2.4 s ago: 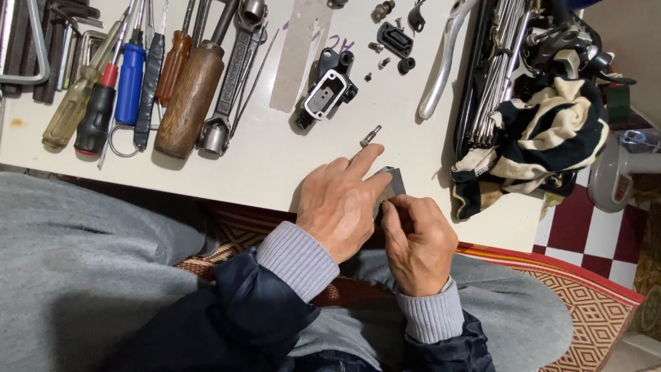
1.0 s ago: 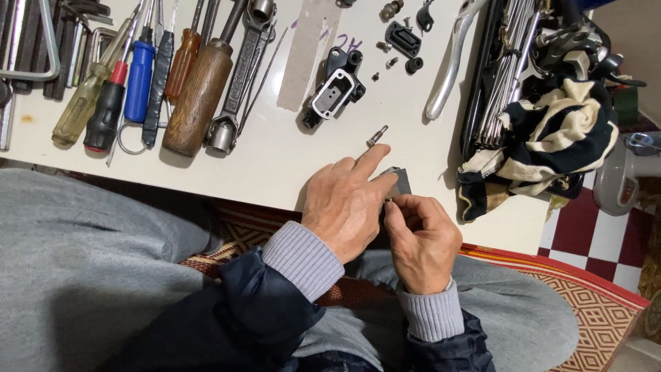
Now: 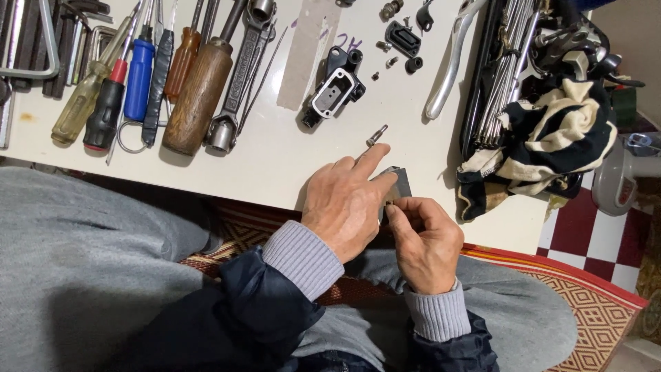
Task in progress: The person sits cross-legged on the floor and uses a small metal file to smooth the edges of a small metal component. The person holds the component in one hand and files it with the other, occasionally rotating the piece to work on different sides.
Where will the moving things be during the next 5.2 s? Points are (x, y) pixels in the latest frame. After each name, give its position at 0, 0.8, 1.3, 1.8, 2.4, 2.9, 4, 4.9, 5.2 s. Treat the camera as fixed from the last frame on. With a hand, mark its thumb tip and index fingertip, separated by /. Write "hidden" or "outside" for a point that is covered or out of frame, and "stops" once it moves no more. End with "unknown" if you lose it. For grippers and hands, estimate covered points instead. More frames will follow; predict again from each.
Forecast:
small dark metal pin-like component: (388, 204) (388, 201) (395, 190) (398, 205) (398, 195) (398, 201) (445, 217) (400, 211) (398, 206)
right hand: (392, 209)/(393, 209) (388, 207)/(391, 207) (392, 195)/(394, 196) (399, 212)/(403, 211) (396, 201)/(400, 201) (398, 206)/(404, 206) (452, 221)/(441, 216) (401, 219)/(403, 213) (400, 211)/(401, 207)

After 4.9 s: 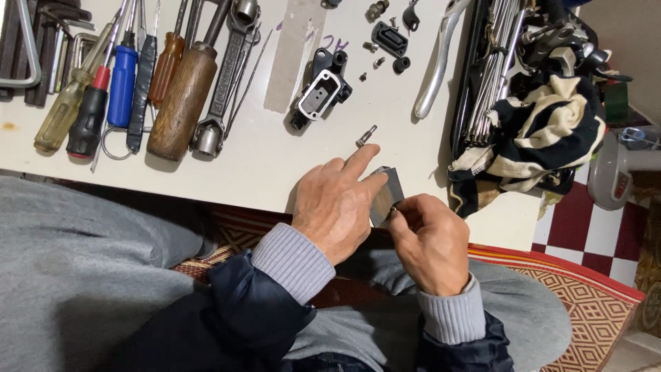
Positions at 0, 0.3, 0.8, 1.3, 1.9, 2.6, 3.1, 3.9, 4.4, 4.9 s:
small dark metal pin-like component: (393, 210) (391, 204) (390, 203) (386, 201) (381, 200) (388, 200) hidden hidden (445, 223) (450, 226)
right hand: (395, 218)/(397, 212) (393, 210)/(395, 206) (393, 204)/(394, 205) (386, 190)/(389, 192) (381, 203)/(387, 205) (390, 203)/(393, 204) (382, 190)/(385, 191) (383, 191)/(387, 191) (450, 223)/(439, 223) (457, 226)/(445, 224)

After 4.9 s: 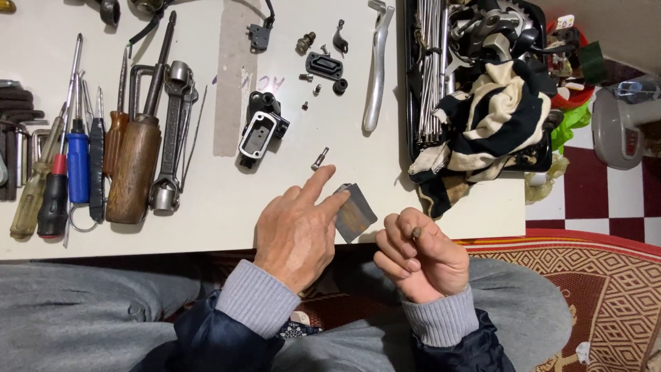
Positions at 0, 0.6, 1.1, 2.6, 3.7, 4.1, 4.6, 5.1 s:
small dark metal pin-like component: (416, 234) (355, 224) (350, 222) (351, 217) (354, 218) hidden hidden hidden
left hand: (329, 209)/(343, 195) (325, 209)/(340, 194) (323, 211)/(338, 195) (322, 215)/(337, 195) (323, 214)/(339, 195) (321, 214)/(337, 197) (323, 216)/(338, 196) (323, 227)/(337, 201)
right hand: (422, 232)/(412, 232) (356, 227)/(360, 224) (354, 221)/(357, 223) (353, 220)/(357, 220) (355, 221)/(358, 222) (354, 216)/(360, 218) (351, 209)/(356, 210) (413, 206)/(412, 201)

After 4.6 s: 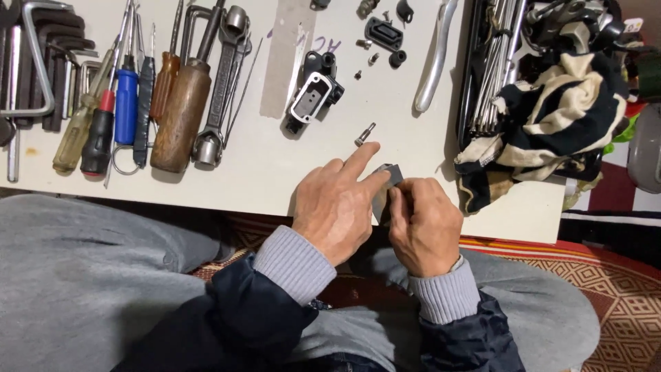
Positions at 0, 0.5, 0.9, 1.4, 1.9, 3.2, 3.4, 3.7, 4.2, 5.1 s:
left hand: (365, 192)/(383, 174) (364, 202)/(383, 178) (357, 197)/(375, 176) (356, 197)/(374, 179) (353, 197)/(371, 182) (360, 198)/(372, 187) (362, 194)/(375, 181) (363, 199)/(378, 183) stops
right hand: (393, 189)/(398, 191) (460, 195)/(460, 190) (414, 200)/(417, 197) (401, 202)/(407, 199) (452, 224)/(440, 227) (479, 208)/(472, 216) (420, 217)/(426, 213) (403, 208)/(406, 205) (390, 190)/(394, 190) (393, 200)/(399, 201)

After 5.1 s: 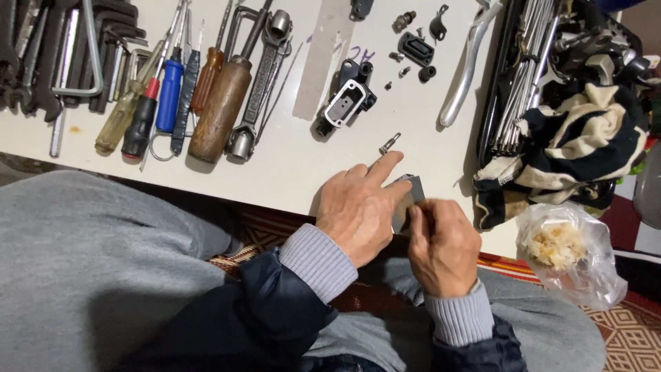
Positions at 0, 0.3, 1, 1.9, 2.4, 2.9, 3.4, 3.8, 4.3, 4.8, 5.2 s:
small dark metal pin-like component: hidden hidden hidden (425, 212) (406, 207) (413, 211) (421, 215) (427, 219) (442, 232) (405, 218) (405, 216)
right hand: (412, 208)/(418, 210) (408, 200)/(414, 201) (426, 210)/(422, 210) (432, 213)/(426, 215) (407, 209)/(410, 209) (402, 202)/(405, 204) (400, 203)/(403, 202) (435, 224)/(427, 224) (448, 230)/(440, 237) (411, 220)/(415, 220) (410, 219)/(416, 221)

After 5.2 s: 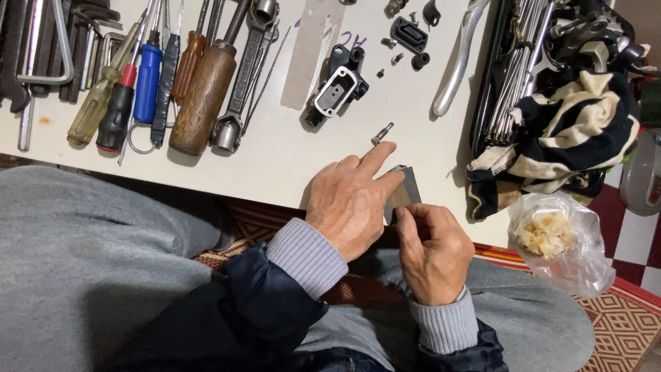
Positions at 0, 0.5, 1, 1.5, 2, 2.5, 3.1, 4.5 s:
small dark metal pin-like component: (398, 209) (397, 208) hidden hidden hidden (437, 221) (398, 201) hidden
right hand: (403, 212)/(409, 214) (405, 212)/(410, 213) (398, 200)/(403, 203) (397, 192)/(399, 195) (400, 200)/(400, 203) (446, 216)/(436, 224) (404, 207)/(409, 205) (404, 206)/(410, 208)

